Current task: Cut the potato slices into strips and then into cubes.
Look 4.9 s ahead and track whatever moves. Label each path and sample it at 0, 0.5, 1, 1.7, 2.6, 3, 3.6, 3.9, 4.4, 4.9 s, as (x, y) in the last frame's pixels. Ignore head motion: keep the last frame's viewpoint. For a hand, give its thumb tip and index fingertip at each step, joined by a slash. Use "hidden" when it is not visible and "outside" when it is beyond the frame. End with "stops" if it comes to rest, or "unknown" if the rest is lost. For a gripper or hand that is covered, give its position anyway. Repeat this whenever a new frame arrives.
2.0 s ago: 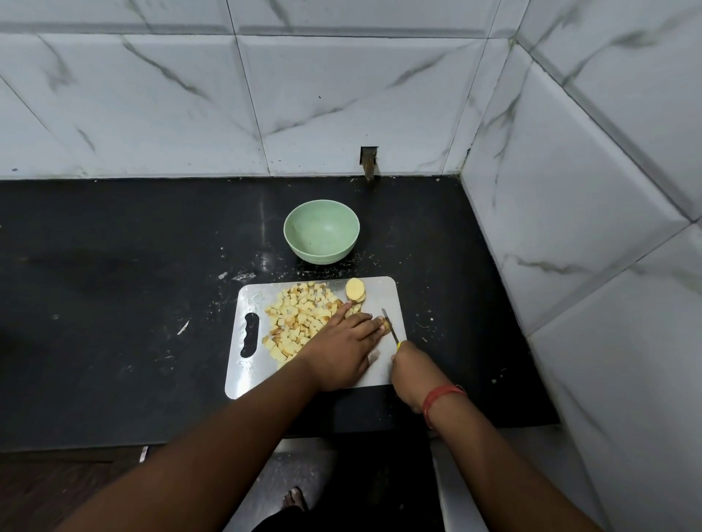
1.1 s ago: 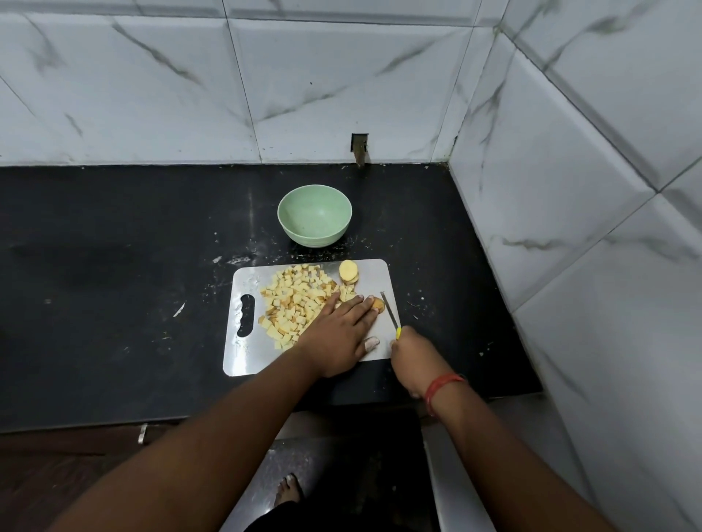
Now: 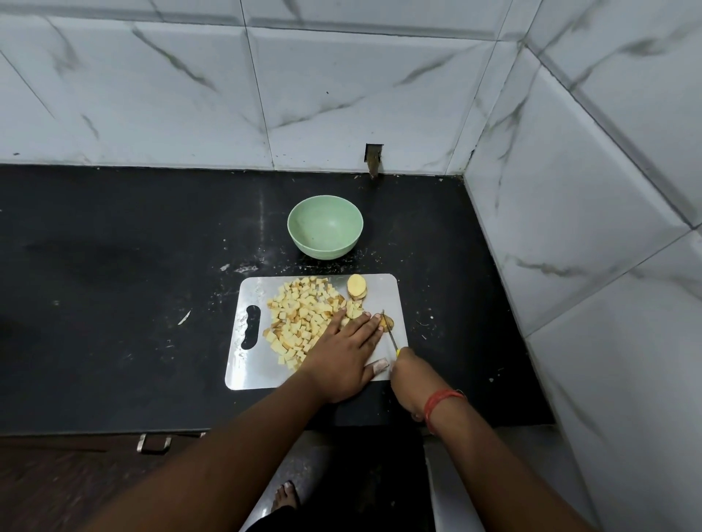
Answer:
yellow-handled knife: (397, 350) (409, 376) (402, 353) (405, 324) (413, 346) (419, 347) (401, 352) (398, 347) stops
left hand: (383, 360)/(379, 324) (384, 363)/(379, 323) (381, 361)/(373, 326) (382, 361)/(375, 326) (397, 338)/(389, 308) (394, 327)/(388, 303) (379, 358)/(375, 327) stops
right hand: (401, 383)/(406, 360) (410, 394)/(413, 391) (399, 365)/(404, 368) (407, 347)/(414, 336) (415, 364)/(417, 360) (411, 358)/(416, 368) (398, 364)/(402, 364) (398, 359)/(401, 357) (399, 370)/(399, 360) (397, 372)/(399, 356)

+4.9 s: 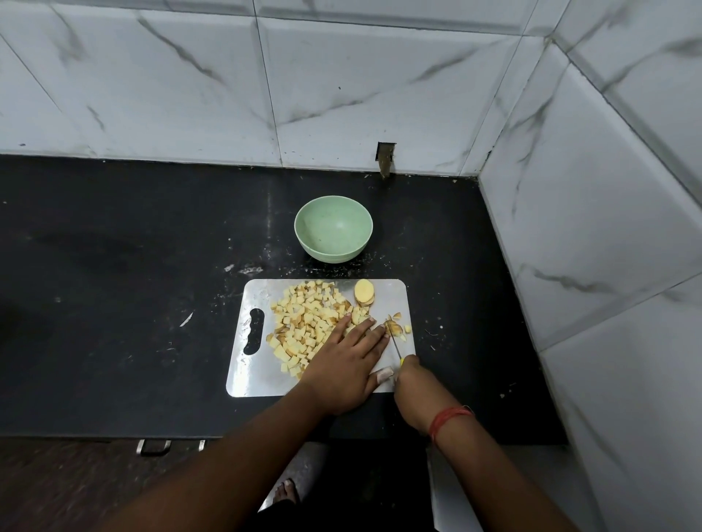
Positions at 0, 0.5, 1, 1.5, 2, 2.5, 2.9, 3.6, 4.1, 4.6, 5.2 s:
yellow-handled knife: (400, 358) (401, 364) (432, 372) (450, 359) (426, 293) (376, 304) (363, 307) (400, 304) (427, 311) (441, 315) (444, 318)
pile of potato cubes: (306, 322) (306, 322) (306, 322) (306, 322) (319, 319) (327, 330) (312, 329) (282, 326) (333, 331) stops
left hand: (388, 370)/(383, 334) (388, 371)/(383, 334) (390, 372)/(380, 340) (411, 358)/(410, 315) (357, 331)/(346, 304) (311, 308)/(298, 282) (308, 307)/(302, 286) (281, 276)/(298, 272) (364, 301)/(374, 275) (364, 295)/(361, 280) (376, 283)/(364, 275)
right hand: (404, 384)/(406, 366) (405, 386)/(407, 376) (425, 383)/(430, 390) (440, 370)/(449, 383) (423, 309)/(416, 300) (375, 319)/(372, 297) (357, 322)/(361, 300) (384, 308)/(382, 301) (399, 315)/(403, 308) (421, 325)/(418, 314) (428, 329)/(420, 318)

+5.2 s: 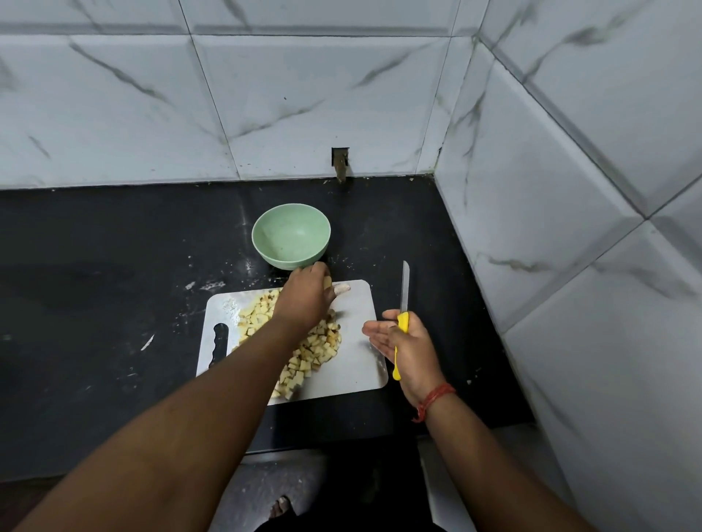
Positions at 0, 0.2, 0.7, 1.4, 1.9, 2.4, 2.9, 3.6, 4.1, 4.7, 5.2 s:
yellow-handled knife: (404, 313) (407, 310) (402, 308) (389, 301) (380, 321) (370, 332) (370, 342) (371, 338) (362, 331) (375, 361) (381, 350)
round potato slice: (328, 283) (340, 278) (356, 316) stops
left hand: (338, 285)/(326, 279) (350, 274)/(345, 270) (360, 299)/(353, 294) (355, 335)/(351, 321) (352, 341)/(352, 317) stops
right hand: (389, 325)/(381, 315) (392, 321)/(386, 311) (388, 321)/(384, 314) (374, 316)/(369, 310) (377, 333)/(379, 333) (370, 353)/(374, 346) (371, 364)/(374, 356) (373, 357)/(378, 351) (360, 363)/(368, 375) (382, 384)/(384, 373) (389, 372)/(388, 364)

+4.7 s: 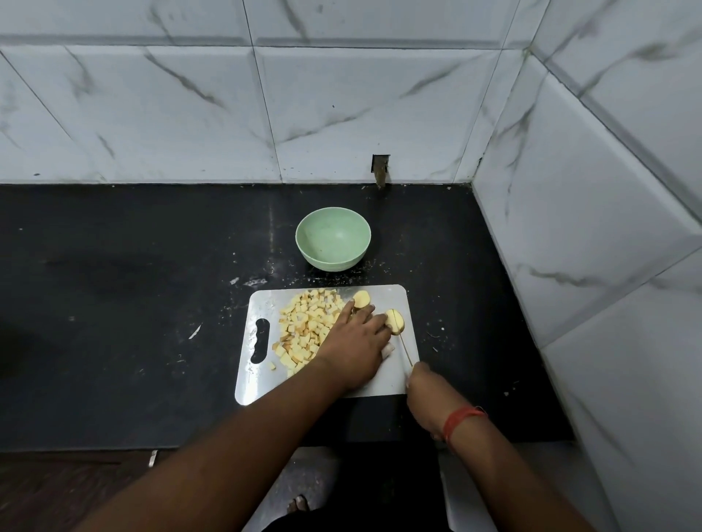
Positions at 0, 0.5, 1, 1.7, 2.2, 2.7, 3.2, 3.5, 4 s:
yellow-handled knife: (411, 365) (418, 355) (402, 339) (404, 350) (418, 373) (404, 344) (400, 343) (401, 345) (411, 367)
right hand: (418, 388)/(420, 378) (426, 377)/(424, 370) (411, 358)/(412, 349) (402, 357)/(404, 383) (428, 395)/(423, 386) (413, 370)/(413, 357) (409, 368)/(406, 359) (402, 363)/(404, 357) (416, 387)/(416, 380)

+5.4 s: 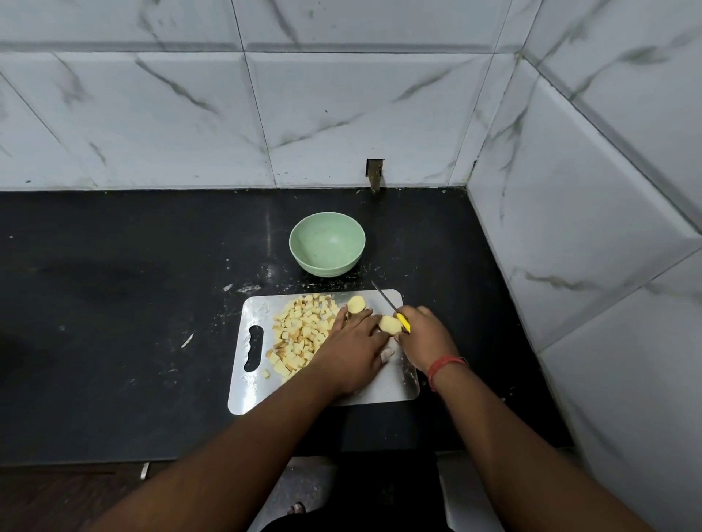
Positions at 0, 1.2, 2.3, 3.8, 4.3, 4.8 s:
yellow-handled knife: (398, 314) (414, 364) (412, 384) (420, 396) (447, 369) (434, 353)
left hand: (389, 347)/(387, 329) (381, 362)/(380, 336) (387, 359)/(381, 332) (382, 358)/(378, 334) (392, 365)/(403, 340) (396, 353)/(384, 324)
right hand: (400, 334)/(394, 318) (417, 380)/(417, 377) (420, 411)/(418, 397) (412, 411)/(412, 414) (438, 373)/(436, 381) (427, 361)/(431, 373)

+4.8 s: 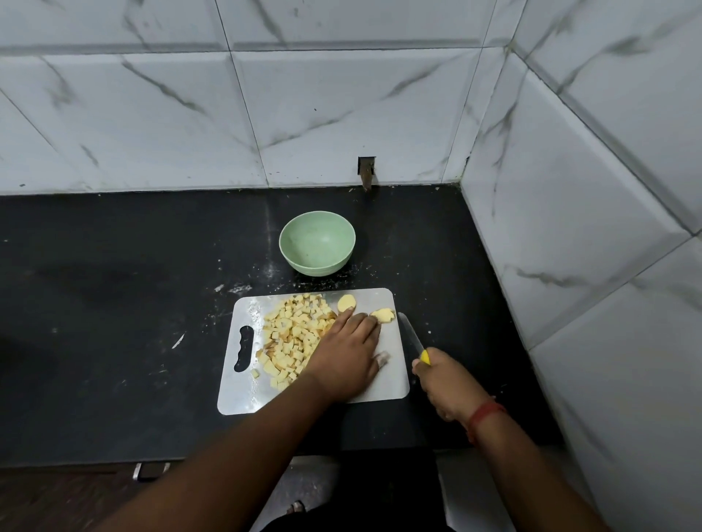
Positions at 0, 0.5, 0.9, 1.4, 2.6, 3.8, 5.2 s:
yellow-handled knife: (423, 351) (403, 334) (412, 346) (409, 365) (406, 372) (427, 370) (406, 328)
round potato slice: (383, 315) (383, 315) (383, 315) (383, 315) (383, 315) (383, 315) (378, 299)
thin potato strip: hidden (383, 320) (388, 330) (384, 334) (379, 334) hidden hidden
left hand: (386, 352)/(374, 322) (384, 350)/(374, 328) (383, 353)/(381, 328) (375, 356)/(376, 330) (371, 361)/(374, 329) (382, 351)/(381, 328) (386, 337)/(382, 300)
right hand: (416, 360)/(420, 372) (408, 347)/(408, 351) (409, 355)/(415, 363) (417, 381)/(414, 377) (416, 393)/(410, 389) (416, 376)/(421, 385) (404, 336)/(408, 343)

